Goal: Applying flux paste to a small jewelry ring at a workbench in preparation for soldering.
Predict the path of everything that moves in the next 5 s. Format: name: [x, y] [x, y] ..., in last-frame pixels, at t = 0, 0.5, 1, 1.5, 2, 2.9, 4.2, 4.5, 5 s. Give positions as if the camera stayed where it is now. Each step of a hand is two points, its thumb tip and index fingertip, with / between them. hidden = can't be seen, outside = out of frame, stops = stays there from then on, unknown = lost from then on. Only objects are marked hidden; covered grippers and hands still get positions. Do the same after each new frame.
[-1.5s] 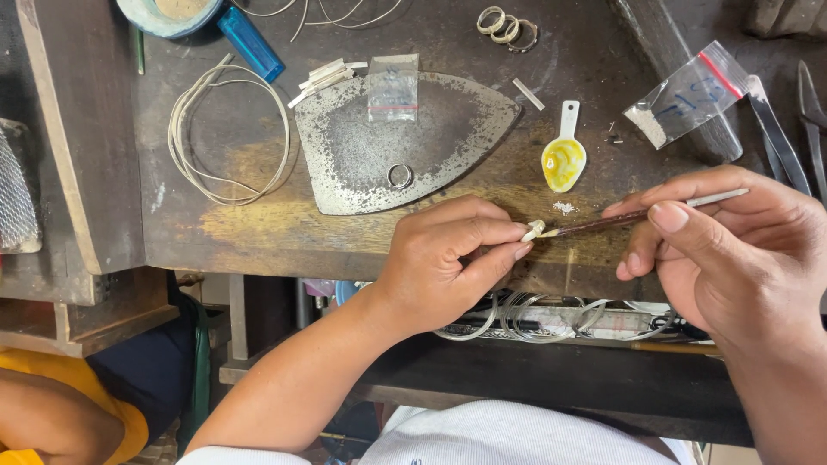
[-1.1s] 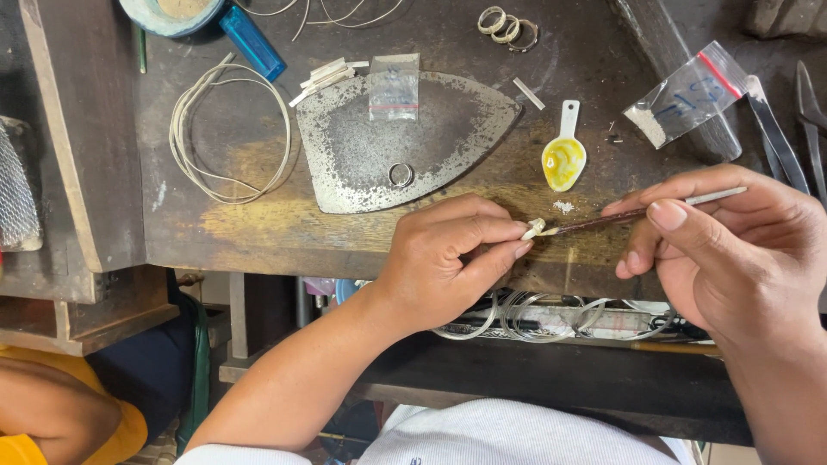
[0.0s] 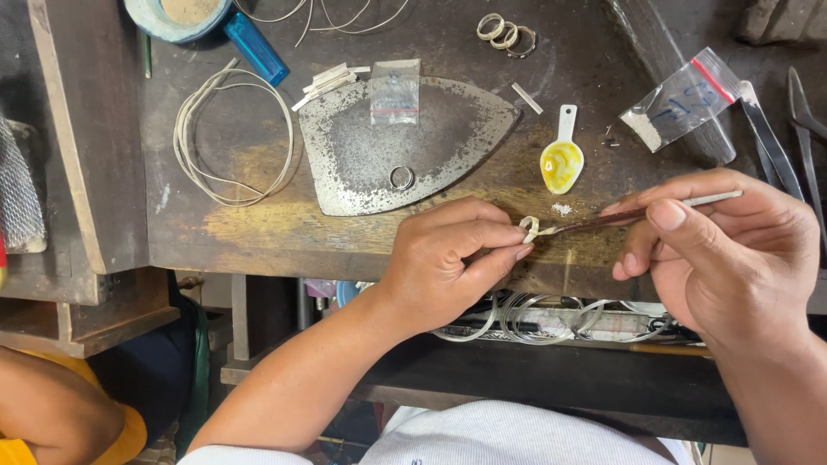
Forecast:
small silver ring: [529, 229] [533, 231] [534, 232] [535, 234] [534, 233] [526, 228] [521, 280] [488, 353] [488, 383]
thin brown flux brush: [638, 214] [638, 217] [639, 218] [637, 219] [639, 220] [635, 216] [672, 215] [690, 282] hidden
left hand: [528, 246]/[527, 239] [523, 242]/[529, 238] [523, 244]/[529, 236] [521, 242]/[526, 237] [523, 244]/[528, 236] [531, 246]/[526, 245] [516, 300]/[513, 297] [483, 368]/[483, 367] [482, 395]/[481, 392]
right hand: [660, 209]/[647, 206] [657, 213]/[645, 207] [659, 213]/[646, 209] [650, 214]/[638, 212] [657, 213]/[645, 210] [652, 211]/[641, 212] [690, 205]/[676, 211] [693, 280]/[681, 272] outside

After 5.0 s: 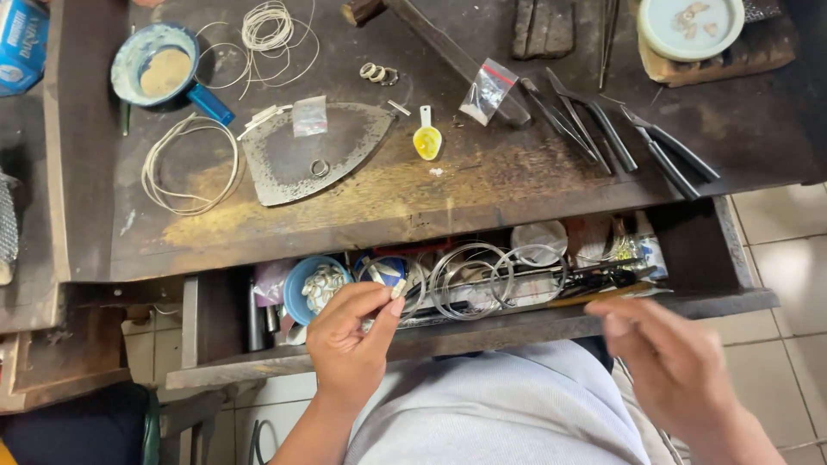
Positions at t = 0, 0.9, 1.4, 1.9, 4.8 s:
small silver ring: [398, 289] [380, 315] [369, 247] [376, 182] [358, 209]
dark wooden workbench drawer: [468, 294] [471, 299] [487, 272] [454, 281] [454, 281]
left hand: [396, 302]/[393, 296] [382, 323]/[375, 315] [367, 259]/[361, 253] [375, 196]/[372, 186] [356, 219]/[351, 209]
right hand: [607, 328]/[587, 312] [538, 348]/[547, 354] [539, 306]/[537, 312] [536, 300]/[543, 320] unknown

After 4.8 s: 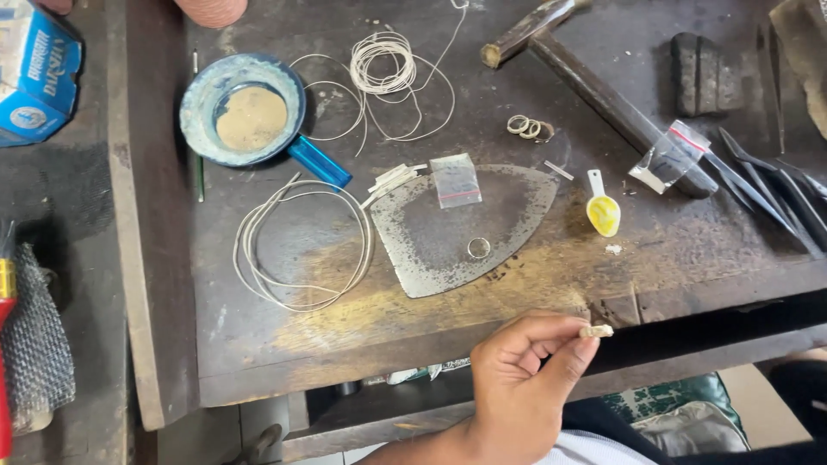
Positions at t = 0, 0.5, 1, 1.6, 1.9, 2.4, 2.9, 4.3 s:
small silver ring: [596, 331] [589, 329] [588, 320] [606, 236] [606, 231] [642, 249] [631, 242] [616, 239]
thin brown flux brush: hidden hidden hidden outside [702, 179] [679, 190] [671, 194] [677, 210]
left hand: [592, 343]/[585, 329] [583, 341]/[581, 327] [583, 330]/[580, 320] [603, 250]/[609, 251] [602, 243]/[608, 244] [637, 255]/[636, 253] [621, 248]/[627, 246] [600, 246]/[615, 242]

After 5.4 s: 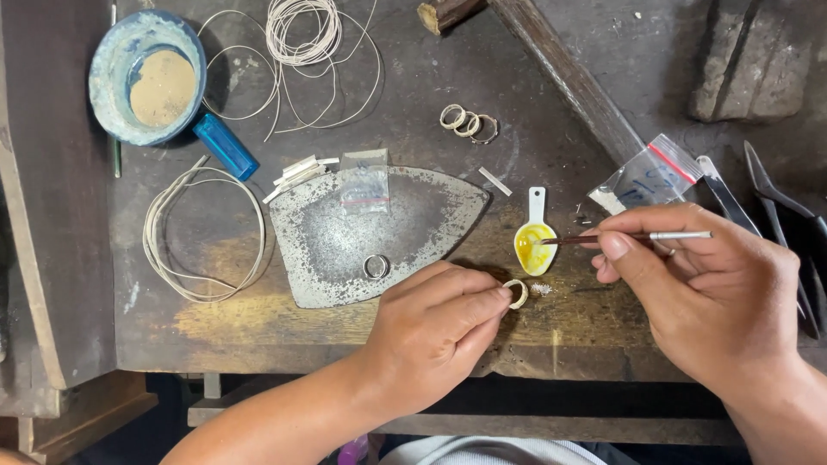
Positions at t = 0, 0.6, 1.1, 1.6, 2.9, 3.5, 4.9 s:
small silver ring: [516, 293] [506, 279] [507, 283] [506, 283] [507, 283] [506, 279] [507, 313]
thin brown flux brush: [624, 238] [641, 239] [627, 279] [624, 282] [630, 243] [619, 295] [637, 309]
left hand: [507, 298]/[510, 301] [499, 290]/[501, 289] [497, 294]/[501, 295] [498, 290]/[500, 297] [496, 290]/[504, 291] [494, 291]/[501, 289] [502, 323]/[500, 329]
right hand: [608, 236]/[606, 230] [626, 232]/[620, 232] [613, 283]/[610, 267] [605, 281]/[604, 268] [613, 238]/[614, 231] [591, 279]/[600, 278] [647, 309]/[656, 307]

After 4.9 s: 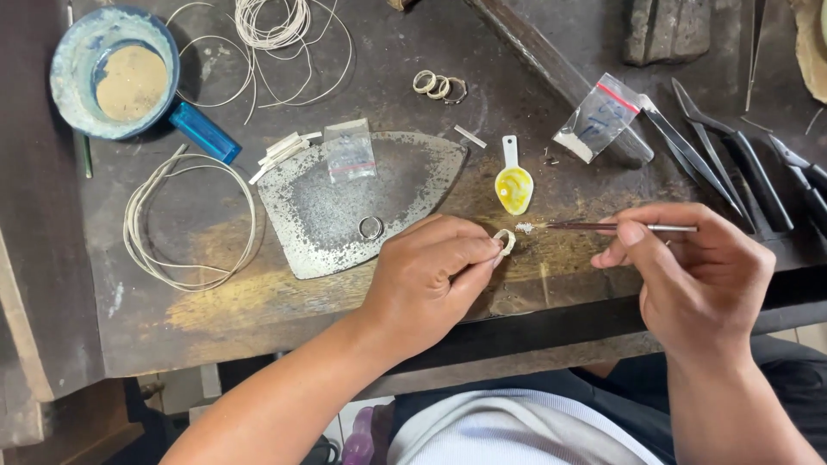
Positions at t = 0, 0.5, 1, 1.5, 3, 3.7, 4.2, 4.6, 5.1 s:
left hand: [500, 254]/[500, 258] [496, 249]/[498, 252] [497, 248]/[499, 251] [504, 243]/[501, 250] stops
right hand: [622, 224]/[629, 222] [624, 220]/[626, 219] [626, 216]/[624, 216] [623, 217]/[625, 217] [619, 230]/[607, 223] [624, 237]/[613, 220] [623, 242]/[613, 224] stops

